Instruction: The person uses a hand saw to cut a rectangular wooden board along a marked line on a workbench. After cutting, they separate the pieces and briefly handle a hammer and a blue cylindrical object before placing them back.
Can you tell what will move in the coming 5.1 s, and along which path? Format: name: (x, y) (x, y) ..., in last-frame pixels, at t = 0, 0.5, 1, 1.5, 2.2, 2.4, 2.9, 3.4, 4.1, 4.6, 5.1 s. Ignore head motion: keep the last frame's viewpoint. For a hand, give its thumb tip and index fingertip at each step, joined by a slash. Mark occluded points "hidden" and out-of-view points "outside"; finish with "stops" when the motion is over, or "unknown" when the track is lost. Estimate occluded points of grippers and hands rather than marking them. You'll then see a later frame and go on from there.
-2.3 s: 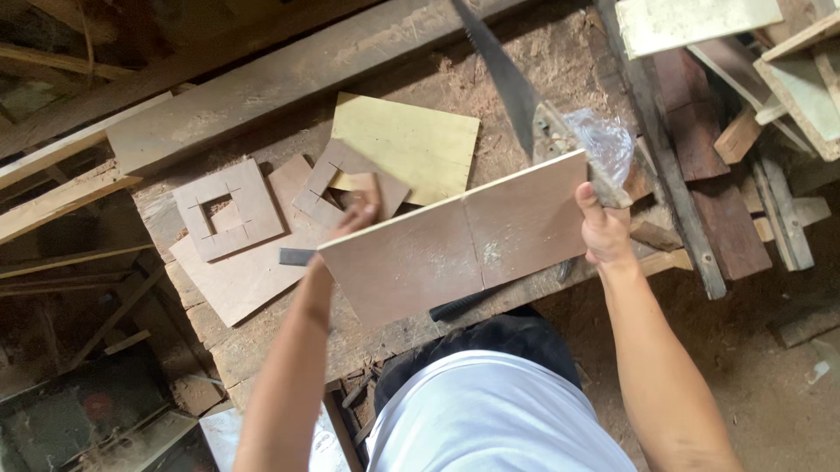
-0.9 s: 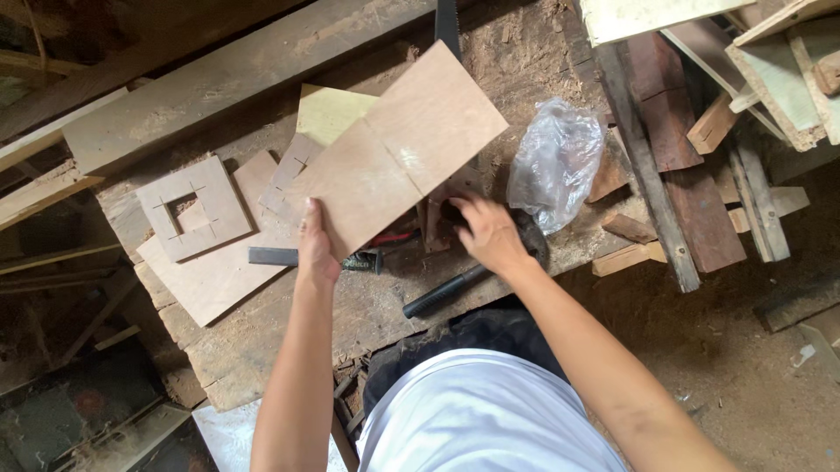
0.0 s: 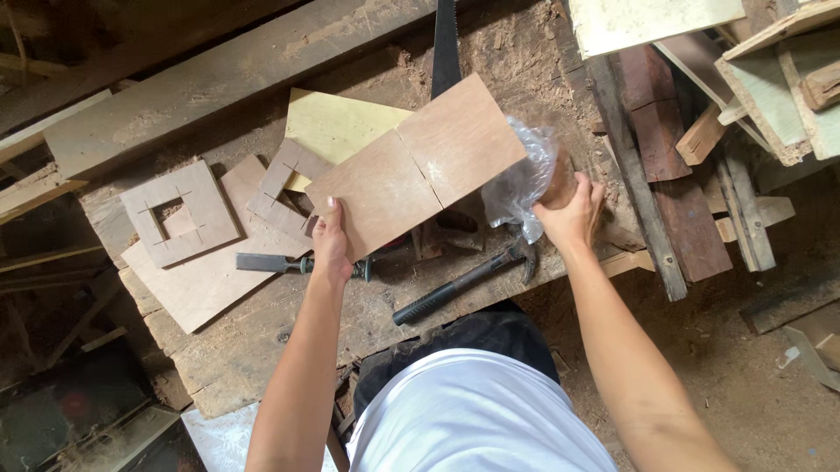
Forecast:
rectangular plywood board with a cut line: (417, 165) (375, 154) (279, 186) (256, 248) (241, 280) (263, 265) (338, 224) (328, 192) (279, 217) (248, 256) (251, 269)
hand saw: (446, 72) (446, 72) (446, 72) (446, 72) (446, 72) (446, 72) (466, 155) (502, 128) (477, 125) stops
thick brown wooden block: (562, 181) (549, 160) (362, 235) (310, 264) (236, 359) (240, 351) stops
small reddish wooden block: hidden (412, 207) (412, 207) (412, 207) (412, 207) (412, 207) (412, 207) (412, 207) (414, 233) (328, 283) (334, 291)
left hand: (331, 199)/(343, 209) (298, 209)/(314, 205) (222, 269)/(235, 251) (209, 337)/(229, 319) (194, 370)/(214, 353) (207, 348)/(225, 334) (262, 270)/(274, 293) (255, 259)/(276, 265) (209, 299)/(231, 290) (191, 342)/(217, 335) (197, 354)/(216, 346)
right hand: (532, 208)/(580, 173) (536, 191)/(590, 155) (385, 260)/(403, 204) (350, 282)/(371, 228) (305, 331)/(305, 280) (370, 275)/(359, 246) (454, 251)/(467, 222) (533, 212)/(532, 227) (406, 253)/(421, 218) (360, 296)/(345, 270) (371, 297)/(358, 271)

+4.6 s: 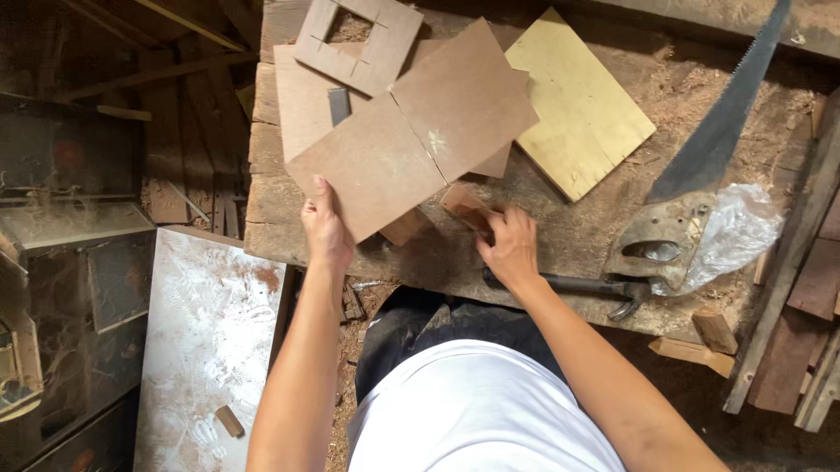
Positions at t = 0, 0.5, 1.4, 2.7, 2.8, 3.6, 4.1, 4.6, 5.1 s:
rectangular plywood board with a cut line: (416, 135) (409, 150) (384, 147) (450, 156) (457, 152) (488, 144) (469, 124) (538, 167) (570, 193)
thick brown wooden block: (404, 227) (404, 227) (423, 233) (520, 222) (541, 218) (618, 196) (511, 207) (605, 226) hidden
small reddish wooden block: (469, 208) (469, 220) (492, 213) hidden hidden hidden hidden hidden hidden
left hand: (318, 179)/(335, 187) (312, 193)/(328, 197) (293, 201)/(312, 216) (353, 192)/(368, 203) (360, 186)/(373, 198) (387, 165)/(393, 183) (367, 158)/(378, 167) (441, 167)/(445, 183) (489, 173)/(490, 184)
right hand: (479, 239)/(486, 208) (486, 245)/(496, 215) (449, 267)/(461, 211) (521, 244)/(551, 197) (530, 246)/(571, 200) (573, 227)/(634, 207) (489, 239)/(533, 197) (556, 228)/(613, 220) (584, 256)/(605, 246)

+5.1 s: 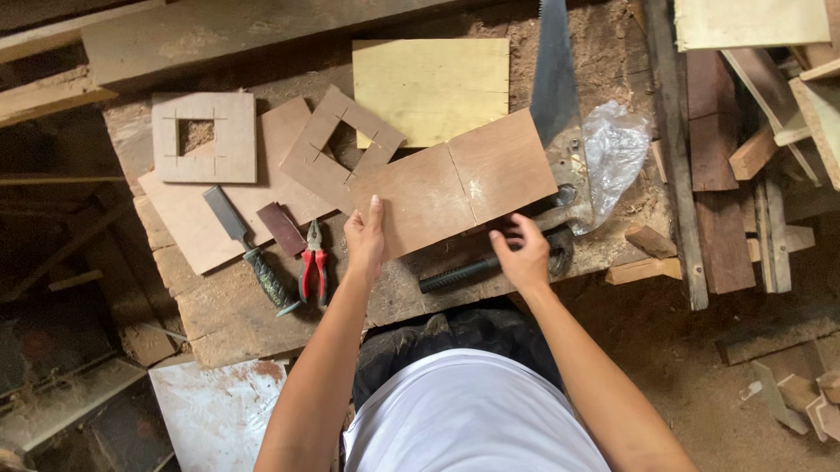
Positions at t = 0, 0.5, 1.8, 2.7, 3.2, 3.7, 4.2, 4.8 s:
rectangular plywood board with a cut line: (457, 184) (458, 182) (488, 161) (493, 167) (506, 167) (503, 167) stops
hand saw: (556, 105) (560, 107) (600, 106) (551, 137) (552, 162) (527, 195) (519, 177) (520, 170)
left hand: (376, 200)/(386, 207) (394, 202)/(386, 207) (430, 182)/(410, 182) (483, 180)/(449, 173) (490, 186)/(465, 146) stops
right hand: (494, 234)/(512, 215) (555, 208)/(594, 204) (619, 199)/(616, 199) (578, 234)/(574, 236) (572, 265)/(567, 269) (546, 299)/(544, 302) (533, 288)/(533, 290) (539, 278)/(542, 287)

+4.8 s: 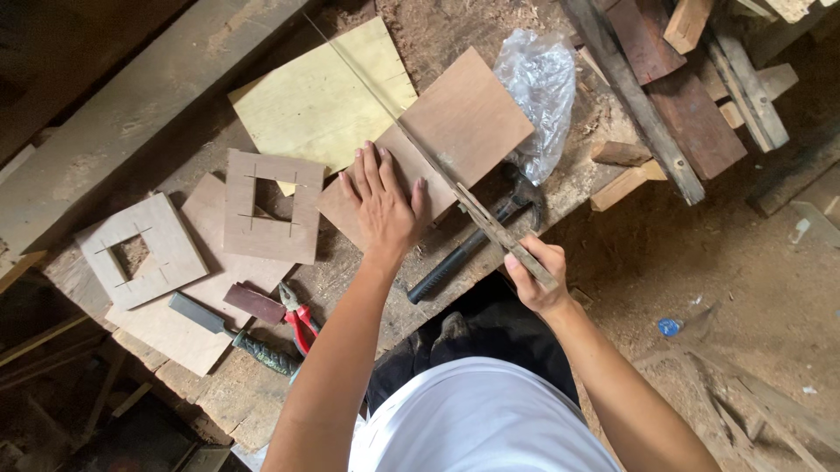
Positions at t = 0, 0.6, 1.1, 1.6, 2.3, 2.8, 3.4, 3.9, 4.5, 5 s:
hand saw: (433, 161) (454, 190) (458, 189) (501, 225) (449, 166) (481, 204) (482, 211) (484, 198) (461, 178) (480, 196)
right hand: (508, 254)/(516, 259) (522, 287)/(531, 296) (523, 283)/(536, 298) (583, 327)/(594, 342) (514, 263)/(526, 277) (553, 289)/(560, 295) (556, 286)/(561, 292) (557, 289)/(558, 295) (537, 259)/(553, 272) (558, 279)/(571, 291)

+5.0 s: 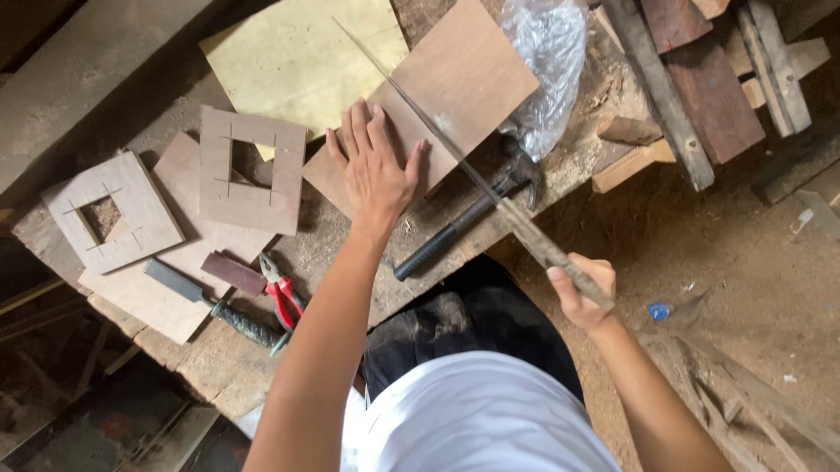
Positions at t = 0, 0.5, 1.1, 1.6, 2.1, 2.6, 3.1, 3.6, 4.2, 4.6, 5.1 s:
hand saw: (475, 176) (455, 160) (438, 136) (444, 147) (475, 182) (483, 191) (465, 172) (451, 151) (446, 130) (483, 184) (485, 192)
right hand: (550, 270)/(562, 283) (530, 263)/(544, 279) (501, 243)/(521, 258) (516, 262)/(527, 272) (532, 284)/(551, 299) (544, 287)/(551, 295) (529, 276)/(535, 283) (508, 247)/(519, 258) (506, 229)/(514, 246) (538, 278)/(539, 277) (546, 288)/(547, 290)

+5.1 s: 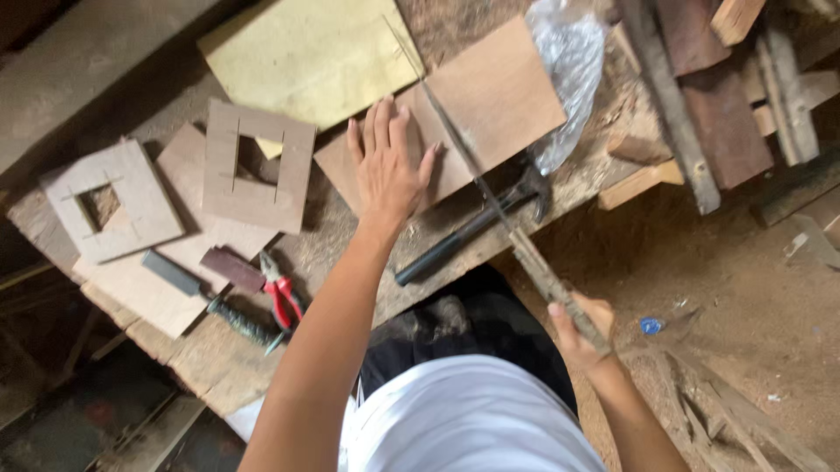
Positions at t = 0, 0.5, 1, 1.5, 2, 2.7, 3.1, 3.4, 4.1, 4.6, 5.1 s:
hand saw: (493, 201) (472, 162) (465, 146) (478, 170) (501, 197) (480, 180) (504, 209) (476, 169) (480, 183) stops
left hand: (437, 146)/(402, 108) (437, 140)/(400, 107) (440, 139)/(402, 108) (439, 140)/(403, 108) (435, 139)/(403, 107) (461, 200)/(424, 108) (462, 193)/(424, 106) (450, 201)/(421, 116) (454, 216)/(428, 128) (453, 214)/(430, 124) (459, 211)/(429, 121)
right hand: (550, 300)/(551, 302) (531, 268)/(535, 277) (521, 248)/(527, 263) (532, 277)/(533, 280) (552, 298)/(552, 304) (533, 282)/(544, 297) (558, 316)/(558, 314) (531, 266)/(534, 275) (541, 290)/(541, 297) (553, 294)/(549, 309) (541, 287)/(546, 299)

